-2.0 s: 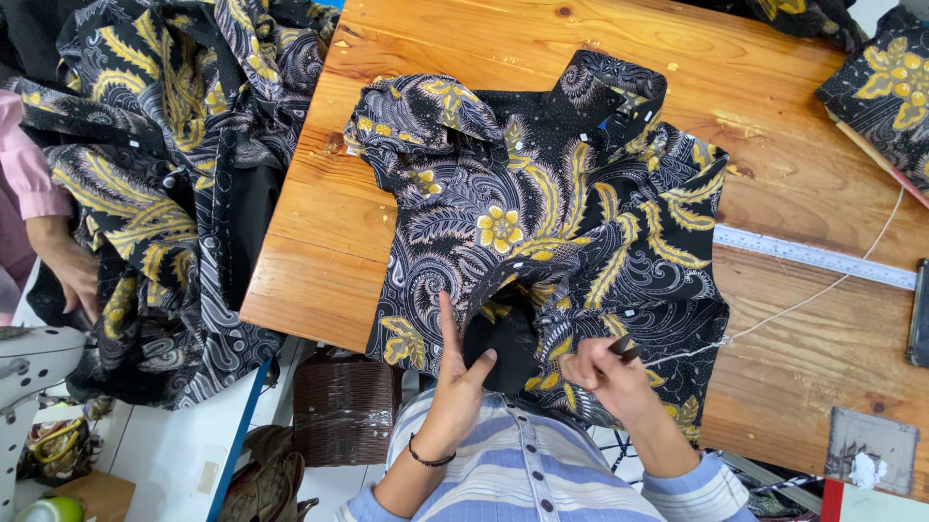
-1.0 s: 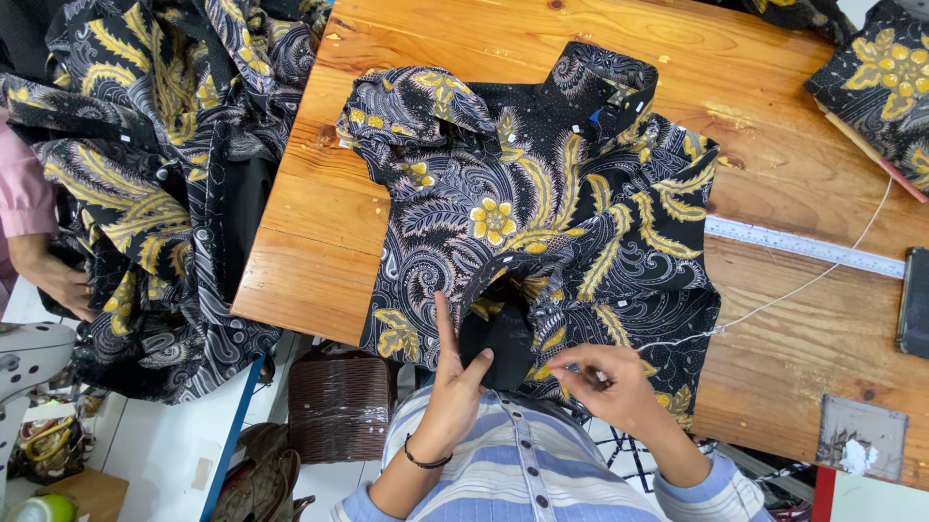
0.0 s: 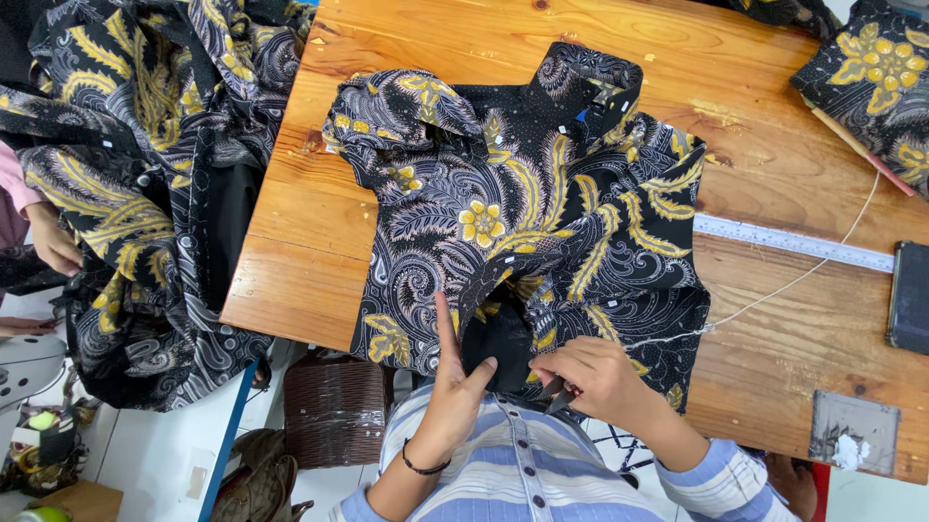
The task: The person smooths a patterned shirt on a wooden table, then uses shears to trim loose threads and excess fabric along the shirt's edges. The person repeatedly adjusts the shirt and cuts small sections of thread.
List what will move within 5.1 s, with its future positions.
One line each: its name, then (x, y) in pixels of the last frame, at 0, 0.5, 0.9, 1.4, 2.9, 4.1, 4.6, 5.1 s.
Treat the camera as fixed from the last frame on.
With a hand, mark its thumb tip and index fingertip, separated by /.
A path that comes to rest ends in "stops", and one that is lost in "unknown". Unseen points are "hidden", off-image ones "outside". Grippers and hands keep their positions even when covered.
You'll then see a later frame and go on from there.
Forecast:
black and yellow batik shirt: (527, 236) (528, 237) (524, 237) (529, 246) (516, 253) (531, 240) stops
red and green thread snips on a string: (562, 391) (612, 338) (558, 369) (760, 315) hidden (753, 311) stops
left hand: (496, 365)/(437, 288) (493, 366)/(434, 289) (494, 368)/(437, 288) (451, 364)/(408, 306) (381, 375)/(399, 349) (379, 331)/(374, 343) (372, 329)/(362, 338) (383, 338)/(361, 348)
right hand: (543, 378)/(541, 364) (572, 342)/(572, 332) (546, 386)/(558, 365) (725, 322)/(757, 309) (639, 175)/(647, 144) (463, 296)/(445, 244) (410, 342)/(379, 301) (413, 324)/(403, 309)

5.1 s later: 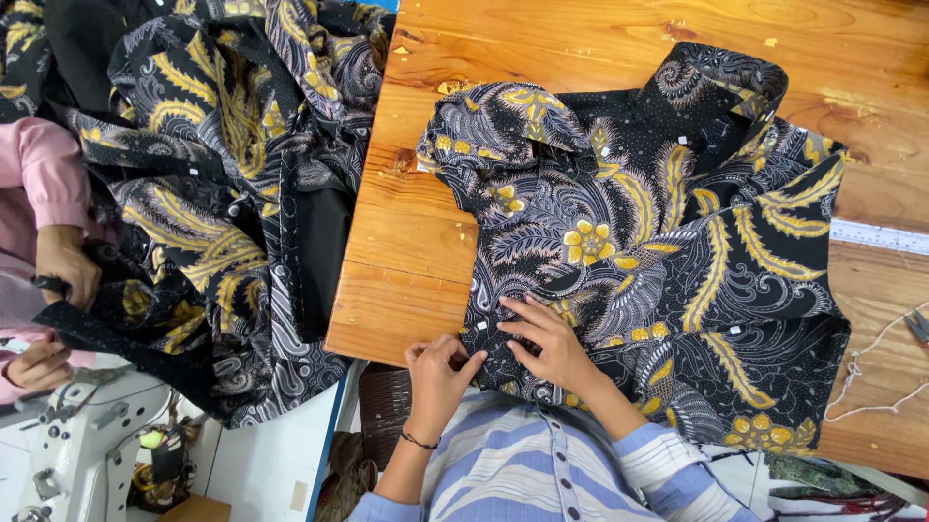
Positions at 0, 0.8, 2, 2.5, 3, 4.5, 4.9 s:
black and yellow batik shirt: (649, 261) (647, 262) (620, 255) (616, 260) (619, 261) (628, 258) (629, 258)
red and green thread snips on a string: (920, 328) (920, 328) (772, 385) (710, 383) (708, 382) (693, 410) (819, 434)
left hand: (485, 355)/(462, 364) (488, 356)/(461, 364) (583, 367)/(580, 359) (586, 376)/(580, 367) (586, 375)/(580, 366) (554, 322)/(584, 321) (549, 319)/(577, 315)
right hand: (515, 341)/(505, 326) (522, 356)/(531, 351) (755, 385)/(758, 375) (693, 396)/(708, 391) (688, 393)/(705, 385) (631, 388)/(647, 372) (745, 413)/(743, 410)

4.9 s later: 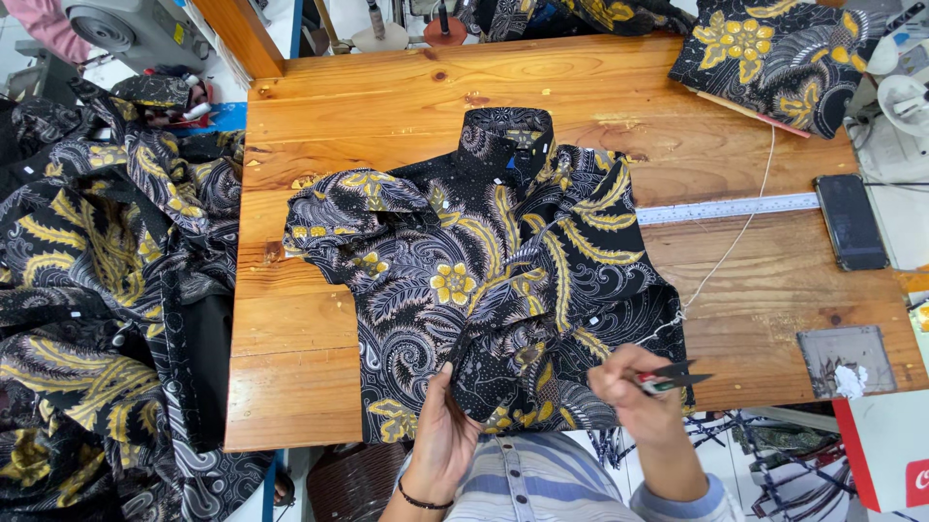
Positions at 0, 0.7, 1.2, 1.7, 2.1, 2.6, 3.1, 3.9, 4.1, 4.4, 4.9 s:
black and yellow batik shirt: (501, 290) (498, 291) (497, 288) (504, 287) (505, 285) (511, 280) (525, 271) (500, 273) (500, 274) (516, 264) (510, 266)
red and green thread snips on a string: (665, 380) (571, 391) (684, 339) (749, 254) (756, 241) stops
left hand: (445, 369)/(471, 356) (448, 366)/(472, 358) (475, 399)/(489, 379) (500, 433)/(497, 421) (335, 378)/(336, 391) (375, 297)/(347, 273) (417, 201)/(435, 184) (413, 222)/(397, 189) (413, 225)/(397, 190) (417, 239)/(410, 207) (376, 298)/(373, 286)
right hand: (614, 386)/(615, 384) (526, 389)/(526, 381) (645, 309)/(698, 290) (742, 271)/(756, 245) (535, 225)/(536, 213) (628, 165)/(609, 165) (685, 356)/(674, 350) (602, 311)/(597, 271) (663, 321)/(668, 311) (685, 377)/(682, 358) (681, 363)/(673, 357)

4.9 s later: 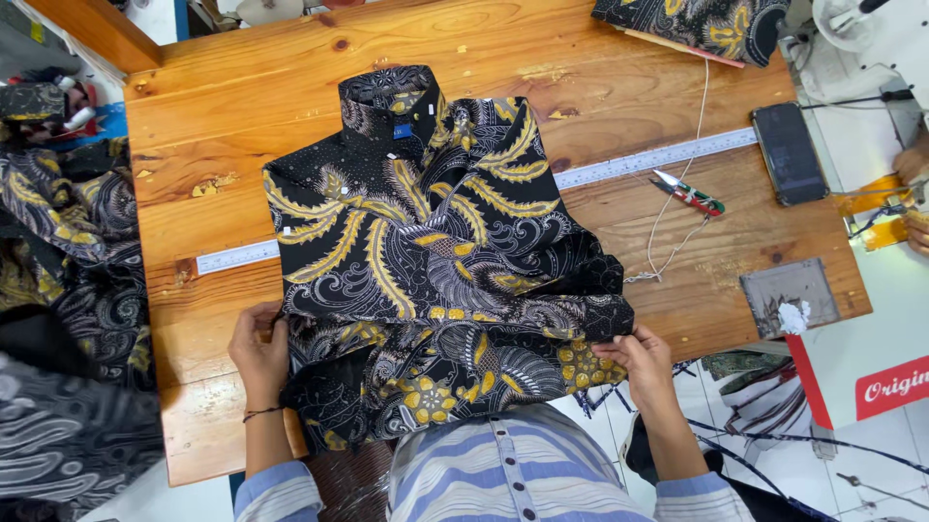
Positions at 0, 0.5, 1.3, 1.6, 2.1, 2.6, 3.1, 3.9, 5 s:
red and green thread snips on a string: (690, 194) (690, 194) (690, 194) (690, 194) (690, 194) (602, 251) (562, 337) stops
left hand: (283, 317)/(276, 306) (341, 325)/(325, 301) (189, 320)/(172, 323) (445, 353)/(446, 350) (522, 335)/(529, 344) stops
right hand: (617, 337)/(610, 331) (617, 341)/(607, 337) (614, 344)/(607, 343) (613, 342)/(604, 340) (698, 226)/(706, 208) (620, 249)/(615, 257) (564, 351)/(582, 333) stops

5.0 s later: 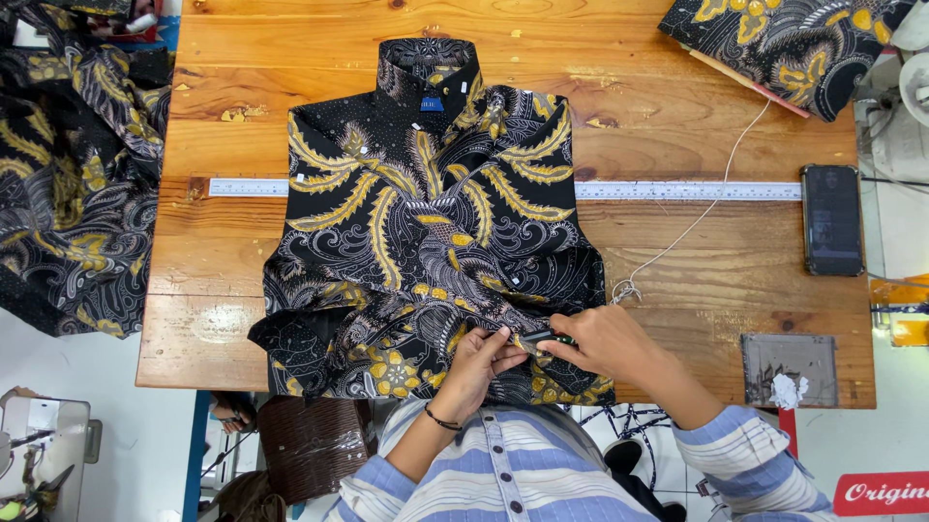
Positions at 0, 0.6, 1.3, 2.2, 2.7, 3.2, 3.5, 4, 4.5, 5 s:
red and green thread snips on a string: (543, 338) (688, 238) (704, 262) (704, 262) (704, 262) (718, 241) (721, 237) (721, 237) (721, 237) (697, 219)
left hand: (502, 327)/(509, 338) (494, 329)/(533, 330) (417, 247)/(389, 208) (538, 350)/(572, 332) (558, 375)/(583, 344) (499, 281)/(518, 285) (497, 283)/(517, 281) (485, 368)/(496, 348) (515, 365)/(510, 346) (511, 367)/(507, 342)
right hand: (541, 347)/(568, 333) (666, 248)/(692, 249) (574, 383)/(553, 356) (574, 362)/(606, 337) (601, 357)/(588, 345) (706, 257)/(725, 248) (559, 292)/(561, 270) (542, 354)/(523, 353) (507, 347)/(505, 335) (686, 230)/(687, 233)

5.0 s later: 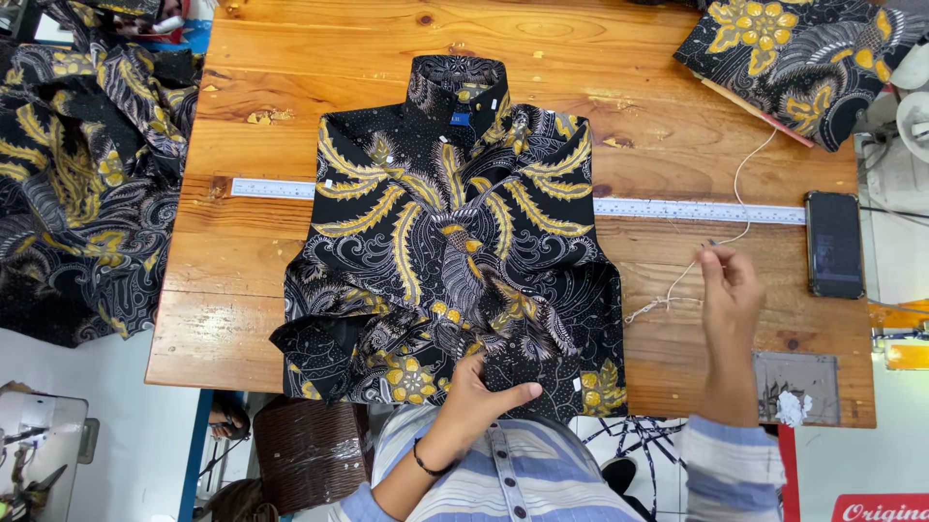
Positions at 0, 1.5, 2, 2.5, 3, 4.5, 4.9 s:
red and green thread snips on a string: (716, 252) (657, 335) (571, 397) (618, 343) (585, 371) (630, 345) (594, 365)
left hand: (536, 390)/(530, 365) (540, 391)/(533, 378) (544, 385)/(534, 372) (543, 396)/(541, 377) (547, 397)/(546, 375) stops
right hand: (703, 262)/(703, 265) (613, 328)/(612, 323) (566, 384)/(561, 360) (608, 355)/(616, 323) (583, 385)/(592, 359) (584, 344)/(588, 338) (584, 385)/(587, 350)

